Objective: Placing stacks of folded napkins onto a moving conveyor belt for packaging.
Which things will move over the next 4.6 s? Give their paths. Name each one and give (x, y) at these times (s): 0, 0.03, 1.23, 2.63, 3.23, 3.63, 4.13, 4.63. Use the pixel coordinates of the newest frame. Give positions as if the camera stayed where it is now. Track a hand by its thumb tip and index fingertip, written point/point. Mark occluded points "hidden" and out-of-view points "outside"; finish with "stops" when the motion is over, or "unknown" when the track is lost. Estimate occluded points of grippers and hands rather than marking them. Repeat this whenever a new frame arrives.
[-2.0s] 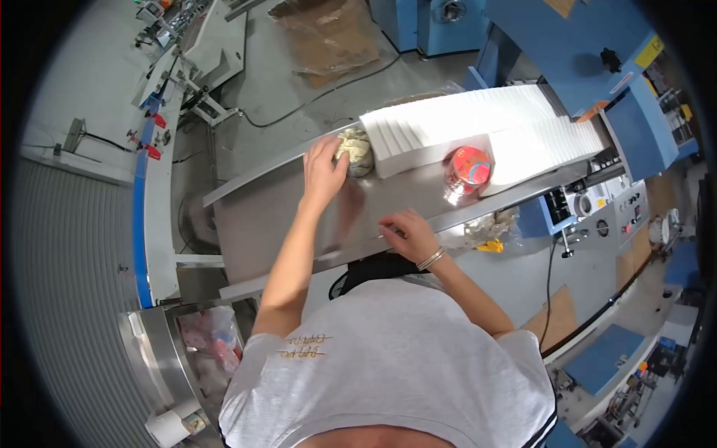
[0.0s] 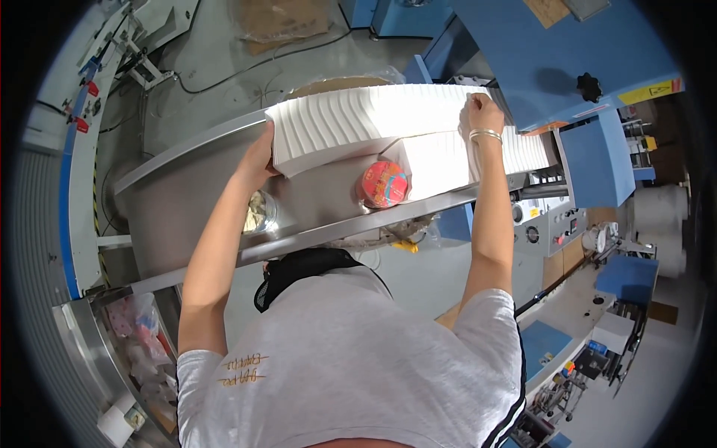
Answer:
long row of folded white napkins: (370, 121) (370, 120) (365, 119) (309, 128) (239, 156) (258, 156) (262, 157) (264, 158)
clear jar with beige contents: (258, 212) (258, 212) (258, 212) (258, 212) (258, 212) (250, 202) (345, 105) (411, 117)
left hand: (268, 119)/(287, 132) (268, 120)/(287, 132) (266, 117)/(279, 127) (245, 128)/(242, 133) (183, 163)/(188, 149) (194, 160)/(197, 143) (188, 164)/(184, 152) (186, 166)/(184, 156)
right hand: (471, 101)/(472, 96) (470, 98)/(472, 95) (466, 93)/(466, 92) (378, 99)/(409, 104) (309, 137)/(344, 153) (241, 210)/(275, 188) (333, 129)/(380, 73) (411, 111)/(423, 100)

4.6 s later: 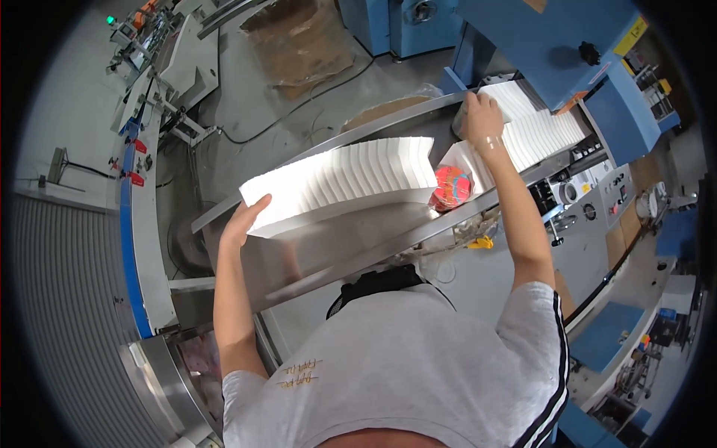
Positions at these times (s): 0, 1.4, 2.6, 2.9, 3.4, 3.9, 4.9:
long row of folded white napkins: (342, 181) (285, 224) (171, 386) (182, 398) (173, 407) stops
clear jar with beige contents: (463, 121) (435, 139) hidden hidden hidden hidden hidden
small white napkin stack: hidden hidden hidden hidden hidden (100, 374) (126, 314)
left hand: (269, 197)/(262, 191) (243, 242)/(240, 222) (181, 415)/(185, 412) (188, 426)/(202, 431) (154, 361)/(150, 381) (167, 371)/(159, 372) (170, 375)/(162, 375)
right hand: (460, 116)/(467, 105) (332, 222)/(348, 196) (158, 355)/(158, 348) (166, 370)/(168, 364) (157, 362)/(165, 365) (161, 357)/(158, 360) (134, 290)/(126, 282)

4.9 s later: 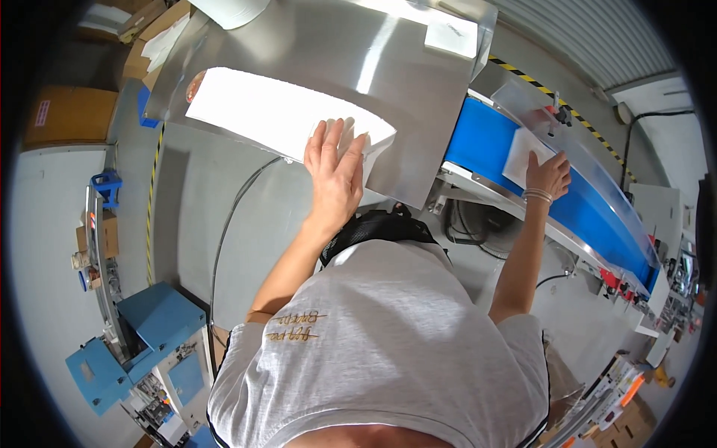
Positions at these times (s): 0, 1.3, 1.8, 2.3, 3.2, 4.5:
long row of folded white napkins: (289, 115) (277, 111) (270, 111) (274, 110) (266, 109) (255, 104)
small white napkin stack: (527, 158) (634, 256) (634, 256) hidden hidden hidden
small white napkin stack: hidden (401, 153) (545, 172) stops
small white napkin stack: hidden hidden (362, 136) (473, 140) (563, 186) (563, 186)
small white napkin stack: hidden hidden hidden hidden (491, 140) (604, 224)
left hand: (354, 160)/(363, 140) (344, 157)/(348, 137) (339, 157)/(350, 141) (330, 149)/(333, 126) (319, 147)/(322, 124) (314, 147)/(324, 131)
right hand: (542, 150)/(563, 156) (419, 141)/(420, 127) (465, 144)/(481, 120) (487, 142)/(494, 130) (507, 134)/(517, 136) (377, 136)/(378, 104)

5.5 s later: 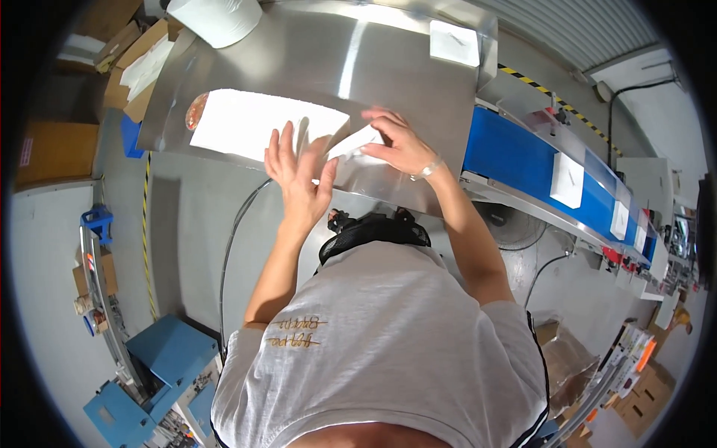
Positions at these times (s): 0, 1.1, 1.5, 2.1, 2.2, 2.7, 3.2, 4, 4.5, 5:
long row of folded white napkins: (266, 125) (261, 127) (254, 126) (255, 127) (254, 124) (250, 124) stops
small white napkin stack: (354, 144) (619, 226) (619, 226) (619, 226) (619, 226) (619, 226) hidden hidden hidden hidden
small white napkin stack: hidden (455, 139) (593, 199) (593, 199) (593, 199) (593, 199) (593, 199) (593, 199) hidden hidden
small white napkin stack: hidden hidden (294, 145) (489, 135) (509, 144) (620, 232) (620, 232) (620, 232) (620, 232) hidden
small white napkin stack: hidden hidden hidden hidden hidden (305, 144) (605, 223) stops
small white napkin stack: hidden hidden hidden hidden hidden hidden (280, 131) (495, 138) (627, 230) (627, 230)
small white napkin stack: hidden hidden hidden hidden hidden hidden hidden hidden (291, 137) (511, 145)
left hand: (327, 162)/(323, 143) (303, 156)/(304, 135) (306, 159)/(314, 143) (292, 156)/(294, 136) (296, 157)/(298, 137) (294, 152)/(286, 131) (290, 156)/(294, 141) (273, 153)/(275, 135) (282, 151)/(279, 134) (267, 149)/(271, 132)
right hand: (368, 147)/(369, 124) (476, 128)/(475, 130) (480, 131)/(496, 116) (501, 140)/(515, 134) (519, 140)/(545, 143) (356, 133)/(360, 121) (482, 129)/(504, 113) (506, 132)/(518, 133) (320, 139)/(318, 116) (513, 137)/(535, 136)

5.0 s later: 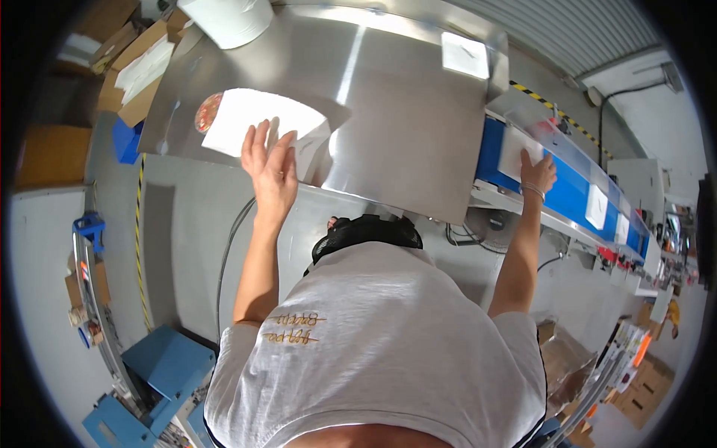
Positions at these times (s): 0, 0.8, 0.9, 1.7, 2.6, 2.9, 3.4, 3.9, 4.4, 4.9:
long row of folded white napkins: (267, 125) (259, 125) (260, 121) (255, 125) (250, 120) (246, 117) (248, 121) (241, 114) (251, 118) (411, 146)
small white napkin stack: (519, 155) (594, 205) (594, 205) (594, 205) hidden hidden hidden hidden hidden hidden
small white napkin stack: hidden (496, 140) (513, 148) (623, 230) (623, 230) (623, 230) hidden hidden hidden hidden
small white napkin stack: hidden hidden hidden (498, 142) (587, 202) (587, 202) (587, 202) (587, 202) (587, 202) hidden
small white napkin stack: hidden hidden hidden hidden (489, 142) (616, 222) stops
small white napkin stack: hidden hidden hidden hidden hidden (285, 129) (408, 134) (559, 180) stops
small white napkin stack: hidden hidden hidden hidden hidden hidden hidden (189, 144) (340, 121) (524, 160)
left hand: (289, 153)/(294, 135) (279, 149)/(282, 131) (279, 152)/(284, 133) (264, 149)/(269, 130) (260, 142)/(261, 123) (267, 145)/(271, 132) (247, 141)/(247, 120) (258, 146)/(264, 133) (245, 139)/(221, 100) (398, 166)/(395, 136)
right hand: (519, 147)/(539, 147) (498, 148)/(508, 141) (517, 146)/(538, 150) (500, 138)/(515, 139) (498, 147)/(500, 138) (400, 130)/(412, 100) (426, 124)/(429, 127) (366, 133)/(367, 103) (364, 114)/(367, 109) (522, 147)/(525, 149)

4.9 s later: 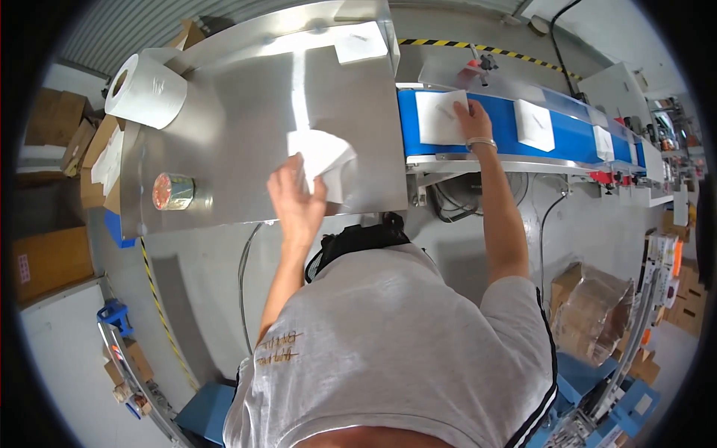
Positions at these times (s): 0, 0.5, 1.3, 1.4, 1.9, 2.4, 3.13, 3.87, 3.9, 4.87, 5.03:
long row of folded white napkins: (320, 157) (342, 155) (332, 152) (326, 152) (326, 149) (326, 148) (337, 152) (337, 143) (340, 142) (463, 169) (461, 158)
small white napkin stack: (441, 118) (629, 148) (629, 148) (629, 148) (629, 148) (629, 148) (629, 148) hidden hidden hidden hidden
small white napkin stack: hidden (407, 156) (511, 120) (591, 136) (591, 136) (591, 136) (591, 136) (591, 136) (591, 136) hidden hidden
small white napkin stack: hidden hidden hidden (372, 149) (370, 153) (485, 120) (590, 138) stops
small white napkin stack: hidden hidden hidden hidden hidden hidden hidden (372, 157) (376, 155) (613, 142) (613, 142)
left hand: (317, 180)/(300, 155) (345, 186)/(349, 166) (333, 181)/(334, 159) (331, 186)/(335, 163) (332, 184)/(338, 165) (317, 178)/(319, 158) (330, 185)/(340, 164) (337, 183)/(341, 162) (339, 183)/(341, 161) (444, 151)/(452, 143) (448, 141)/(453, 130)
right hand: (455, 104)/(463, 103) (393, 163)/(390, 130) (487, 110)/(507, 95) (440, 130)/(445, 100) (360, 164)/(350, 142) (492, 110)/(496, 107) (365, 163)/(355, 133) (368, 162)/(362, 146) (369, 161)/(364, 146) (486, 116)/(459, 124) (478, 138)/(466, 136)

